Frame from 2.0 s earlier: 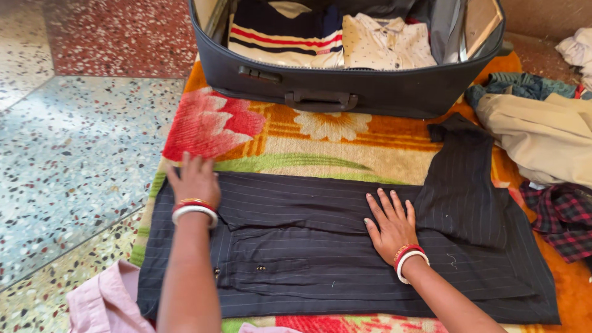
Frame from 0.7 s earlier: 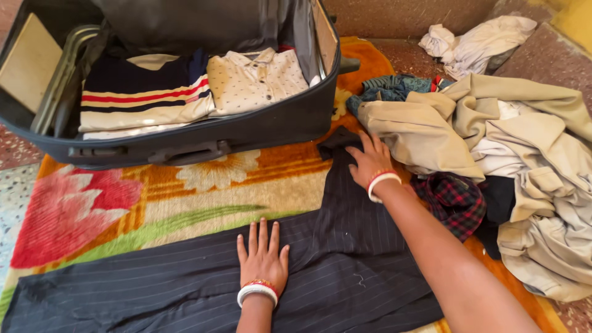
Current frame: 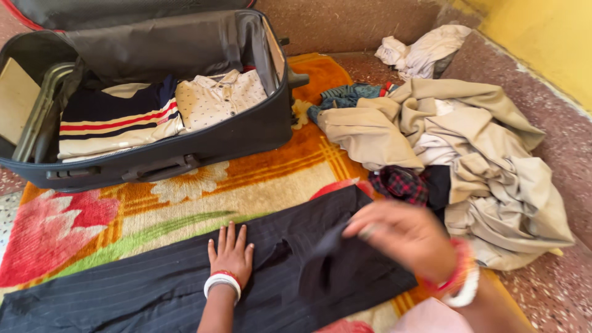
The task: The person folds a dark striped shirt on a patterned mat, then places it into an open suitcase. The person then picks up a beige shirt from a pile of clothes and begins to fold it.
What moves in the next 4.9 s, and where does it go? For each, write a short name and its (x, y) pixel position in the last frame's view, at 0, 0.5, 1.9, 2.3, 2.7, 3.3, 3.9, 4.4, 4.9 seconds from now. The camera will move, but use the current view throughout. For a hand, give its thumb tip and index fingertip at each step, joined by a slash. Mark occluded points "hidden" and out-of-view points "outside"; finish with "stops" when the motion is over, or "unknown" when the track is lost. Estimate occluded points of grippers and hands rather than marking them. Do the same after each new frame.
dark pinstriped shirt: (254, 273) (223, 287) outside outside outside outside outside (222, 317) (205, 314)
left hand: (251, 246)/(242, 226) (272, 264)/(268, 254) (279, 249)/(295, 270) (288, 251)/(299, 259) (279, 260)/(283, 220) (401, 325)/(366, 232) (427, 209)/(396, 186) (127, 245)/(139, 233) (67, 298)/(67, 295)
right hand: (364, 233)/(352, 235) (337, 230)/(338, 210) (357, 271)/(361, 265) (378, 277)/(379, 271) (351, 271)/(340, 232) (362, 236)/(357, 227) (403, 287)/(392, 269) (357, 252)/(354, 241) (291, 231)/(290, 223)

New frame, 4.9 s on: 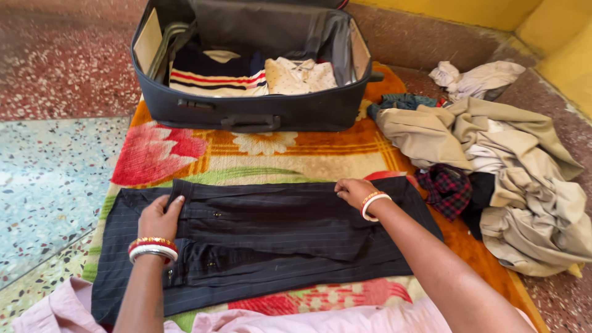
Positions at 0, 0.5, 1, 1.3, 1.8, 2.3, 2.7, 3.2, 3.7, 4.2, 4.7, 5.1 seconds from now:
dark pinstriped shirt: (268, 240) (264, 239) (270, 237) (276, 236) (279, 235) (281, 229) (290, 230) (292, 229) (309, 230) (345, 235) stops
left hand: (182, 198)/(177, 198) (174, 200)/(167, 201) (168, 204)/(159, 205) (168, 205)/(159, 206) (162, 216)/(154, 214) (148, 238)/(113, 244) (168, 222)/(147, 222) (179, 217)/(176, 226) (160, 228)/(168, 227) (268, 228)/(264, 210) (240, 246)/(248, 237) (251, 252)/(249, 242)
right hand: (341, 195)/(340, 190) (380, 192)/(376, 190) (342, 188)/(349, 174) (370, 197)/(386, 186) (297, 206)/(301, 191) (185, 231)/(194, 216) (160, 238)/(191, 214) (174, 244)/(188, 212) (211, 226)/(209, 206) (349, 223)/(351, 212) (326, 253)/(318, 236) (361, 234)/(359, 234)

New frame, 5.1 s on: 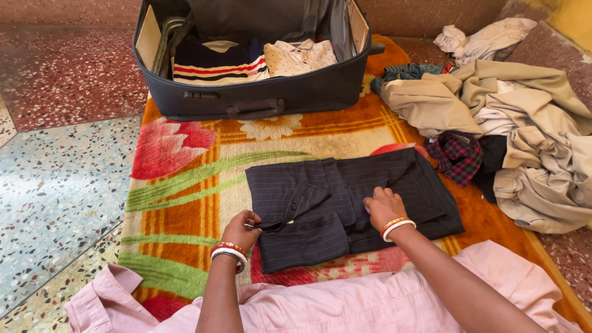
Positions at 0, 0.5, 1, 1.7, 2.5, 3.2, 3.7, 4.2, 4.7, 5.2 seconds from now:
left hand: (260, 232)/(257, 222) (261, 239)/(256, 223) (263, 240)/(259, 223) (253, 230)/(254, 229) (260, 223)/(249, 214) (294, 195)/(283, 178) (276, 200)/(257, 185) (294, 226)/(277, 202) (311, 245)/(294, 214) (312, 243)/(292, 211)
right hand: (366, 207)/(363, 208) (343, 232)/(344, 219) (285, 232)/(280, 218) (297, 227)/(289, 220) (299, 228)/(299, 204) (305, 202)/(308, 182) (312, 206)/(317, 186) (344, 212)/(346, 214) (331, 221)/(337, 220) (329, 216)/(337, 206)

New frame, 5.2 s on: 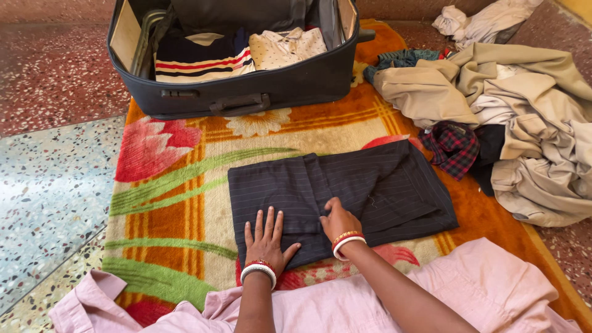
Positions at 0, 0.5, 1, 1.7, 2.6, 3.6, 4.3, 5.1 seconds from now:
dark pinstriped shirt: (340, 202) (342, 202) (343, 204) (330, 210) (335, 207) (348, 209) (345, 202) (339, 187)
left hand: (300, 243)/(280, 211) (271, 220)/(245, 205) (254, 197)/(253, 197) (272, 169)/(260, 163) (309, 215)/(290, 197) (317, 245)/(293, 219) (371, 244)/(350, 206) (371, 163)/(360, 161)
right hand: (319, 214)/(327, 204) (292, 227)/(298, 201) (300, 201)/(304, 185) (293, 197)/(281, 196) (368, 197)/(366, 179) (363, 227)/(357, 205) (389, 214)/(395, 215) (396, 186)/(389, 182)

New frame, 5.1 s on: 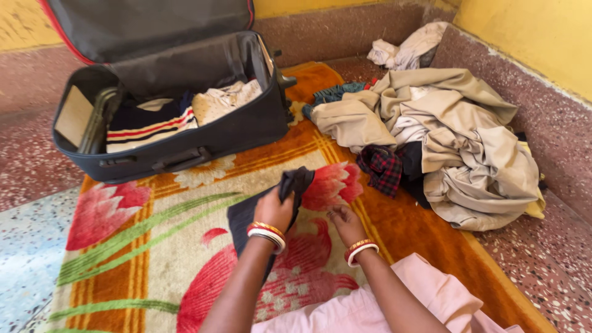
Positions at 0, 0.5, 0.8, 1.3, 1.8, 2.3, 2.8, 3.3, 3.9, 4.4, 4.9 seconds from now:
dark pinstriped shirt: (266, 220) (262, 247) (261, 251) (260, 250) (270, 249) stops
left hand: (291, 193)/(285, 193) (197, 205)/(190, 208) (224, 246)/(203, 238) (259, 269)/(243, 248) (226, 282)/(217, 284) (217, 284)/(212, 287) (223, 284)/(221, 292) (229, 287)/(224, 296) (221, 287)/(223, 289) (221, 291)/(221, 297) (231, 309)/(228, 311)
right hand: (331, 209)/(327, 207) (294, 221)/(298, 199) (290, 243)/(293, 221) (296, 252)/(301, 230) (325, 244)/(328, 242) (338, 241)/(336, 243) (327, 258)/(332, 256) (331, 253)/(335, 257) (326, 253)/(327, 254) (338, 251)/(340, 252) (338, 265)/(340, 262)

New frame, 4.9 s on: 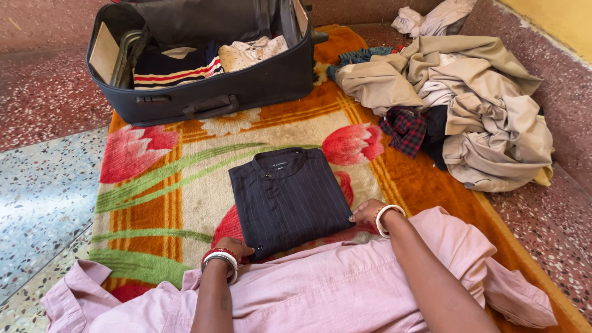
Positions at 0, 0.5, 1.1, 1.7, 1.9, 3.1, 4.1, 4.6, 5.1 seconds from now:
dark pinstriped shirt: (290, 201) (290, 204) (286, 202) (287, 203) (287, 201) (264, 91) (183, 69) (177, 70) (173, 63)
left hand: (253, 251)/(249, 253) (239, 239)/(228, 234) (252, 217)/(224, 213) (256, 215)/(238, 214) (255, 215)/(235, 195) (205, 94)/(197, 70) (134, 72)/(139, 57) (158, 78)/(144, 63) (161, 74)/(144, 51)
right hand: (352, 220)/(354, 219) (352, 204)/(358, 201) (322, 199)/(334, 181) (322, 195)/(337, 185) (323, 194)/(333, 174) (309, 78)/(302, 47) (215, 52)/(209, 34) (213, 79)/(212, 63) (217, 70)/(213, 59)

